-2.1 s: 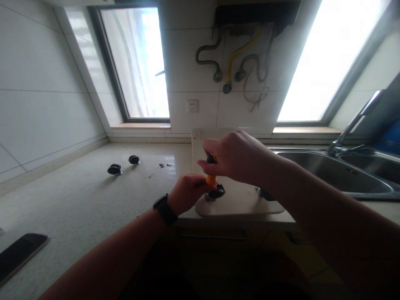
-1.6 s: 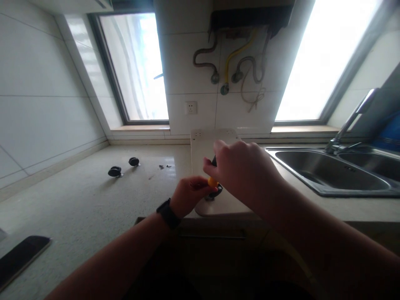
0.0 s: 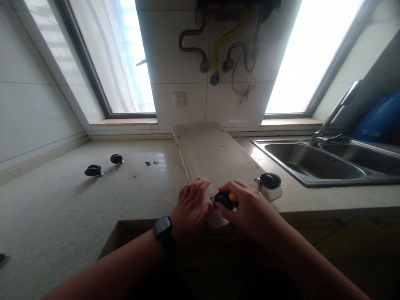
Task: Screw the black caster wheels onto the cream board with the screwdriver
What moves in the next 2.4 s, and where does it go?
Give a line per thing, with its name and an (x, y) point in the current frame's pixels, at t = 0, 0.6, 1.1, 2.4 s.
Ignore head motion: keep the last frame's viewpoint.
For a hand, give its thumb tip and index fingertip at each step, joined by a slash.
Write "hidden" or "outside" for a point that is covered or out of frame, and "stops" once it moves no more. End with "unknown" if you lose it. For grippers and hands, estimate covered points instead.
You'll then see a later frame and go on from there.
yellow and black screwdriver: (234, 197) (251, 203) stops
black caster wheel: (223, 201) (236, 202) (236, 202) (234, 199)
left hand: (210, 203)/(212, 184) (221, 221)/(222, 191) (221, 223)/(221, 193) (148, 167)/(146, 163)
right hand: (220, 203)/(220, 194) (236, 209)/(226, 195) (236, 209)/(231, 196) (232, 210)/(229, 197)

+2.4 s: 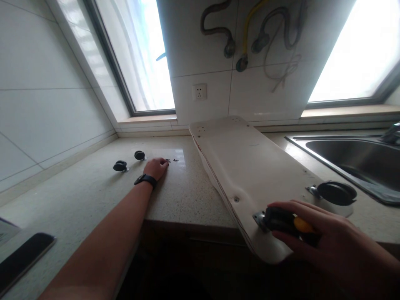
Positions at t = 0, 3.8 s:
yellow and black screwdriver: (304, 227) outside
small screw: (168, 162) (259, 220)
left hand: (168, 165)/(166, 161) (259, 220)/(260, 226)

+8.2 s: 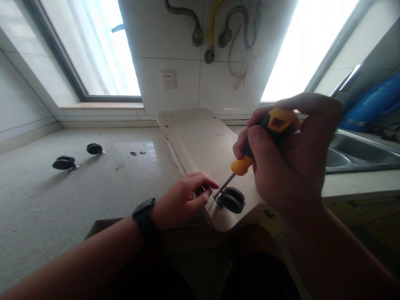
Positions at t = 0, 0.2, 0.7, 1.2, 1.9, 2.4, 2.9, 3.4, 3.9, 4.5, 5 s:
yellow and black screwdriver: (249, 155) (247, 155) (252, 156) (244, 153) (253, 163) (253, 169) (254, 168) (260, 174) (263, 179) (259, 179) (258, 177)
left hand: (211, 193)/(219, 191) (211, 193)/(219, 190) (211, 192)/(219, 190) (226, 195)/(226, 188) (228, 194)/(231, 191) (239, 190)/(237, 188) (242, 192)/(238, 184) (241, 191)/(245, 192) (242, 189)/(242, 192) (239, 193)/(237, 190) (239, 193)/(243, 192)
right hand: (250, 129)/(280, 117) (250, 132)/(279, 117) (255, 134)/(281, 115) (241, 146)/(250, 115) (254, 153)/(258, 145) (272, 154)/(259, 141) (248, 131)/(267, 146) (272, 163)/(280, 151) (285, 177)/(256, 142) (254, 146)/(292, 156) (256, 167)/(281, 158)

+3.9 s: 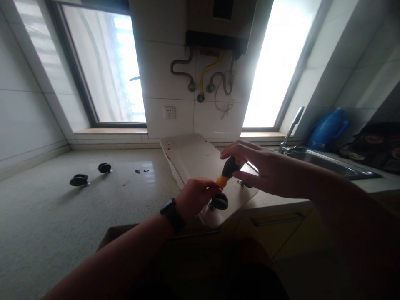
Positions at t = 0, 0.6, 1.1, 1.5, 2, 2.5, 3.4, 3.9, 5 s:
right hand: (232, 174)/(221, 159) (222, 161)/(243, 166) (224, 171)/(238, 167) (227, 176)/(227, 164) (220, 162)/(243, 170) (228, 168)/(241, 165) (220, 166)/(248, 169) (230, 171)/(225, 169) (234, 172)/(236, 171)

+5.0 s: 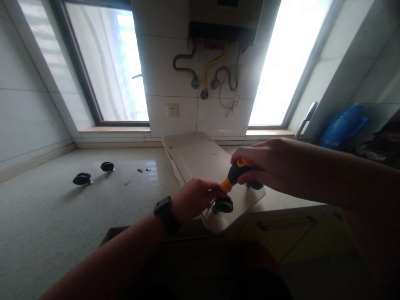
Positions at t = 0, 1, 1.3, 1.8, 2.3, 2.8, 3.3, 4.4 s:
yellow and black screwdriver: (230, 180) (230, 175) (225, 174) (260, 163) (240, 163) (228, 163) (215, 165) (218, 169)
small screw: hidden hidden hidden hidden hidden (141, 170) hidden (178, 165)
left hand: (224, 194)/(228, 198) (223, 191)/(225, 189) (217, 186)/(216, 180) (208, 180)/(215, 183) (204, 181)/(213, 195) (141, 159)/(143, 163) (141, 172)/(139, 168) (173, 162)/(175, 162)
right hand: (240, 175)/(242, 173) (223, 165)/(239, 167) (216, 162)/(233, 168) (261, 127)/(266, 143) unknown

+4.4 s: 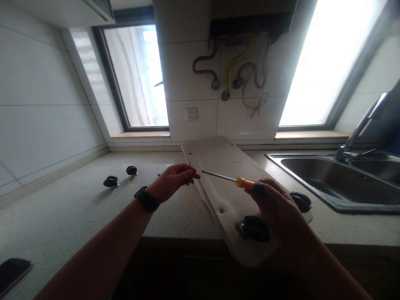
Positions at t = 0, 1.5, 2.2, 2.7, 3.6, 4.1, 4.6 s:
yellow and black screwdriver: (246, 184) (245, 188) (243, 185) (243, 186) (259, 176) (261, 177) (268, 167)
small screw: (198, 176) (200, 179) (197, 175) (198, 175) (216, 150) (217, 150) (208, 143)
left hand: (193, 173)/(196, 173) (197, 180)/(197, 178) (198, 176)/(198, 175) (197, 176)/(198, 173) (262, 253)/(245, 215) (252, 262)/(248, 210) (216, 244)/(223, 201)
right hand: (265, 185)/(261, 183) (263, 185)/(261, 184) (259, 191)/(260, 184) (258, 194)/(263, 188) (276, 184)/(281, 180) (282, 186)/(286, 182) (291, 173)/(297, 169)

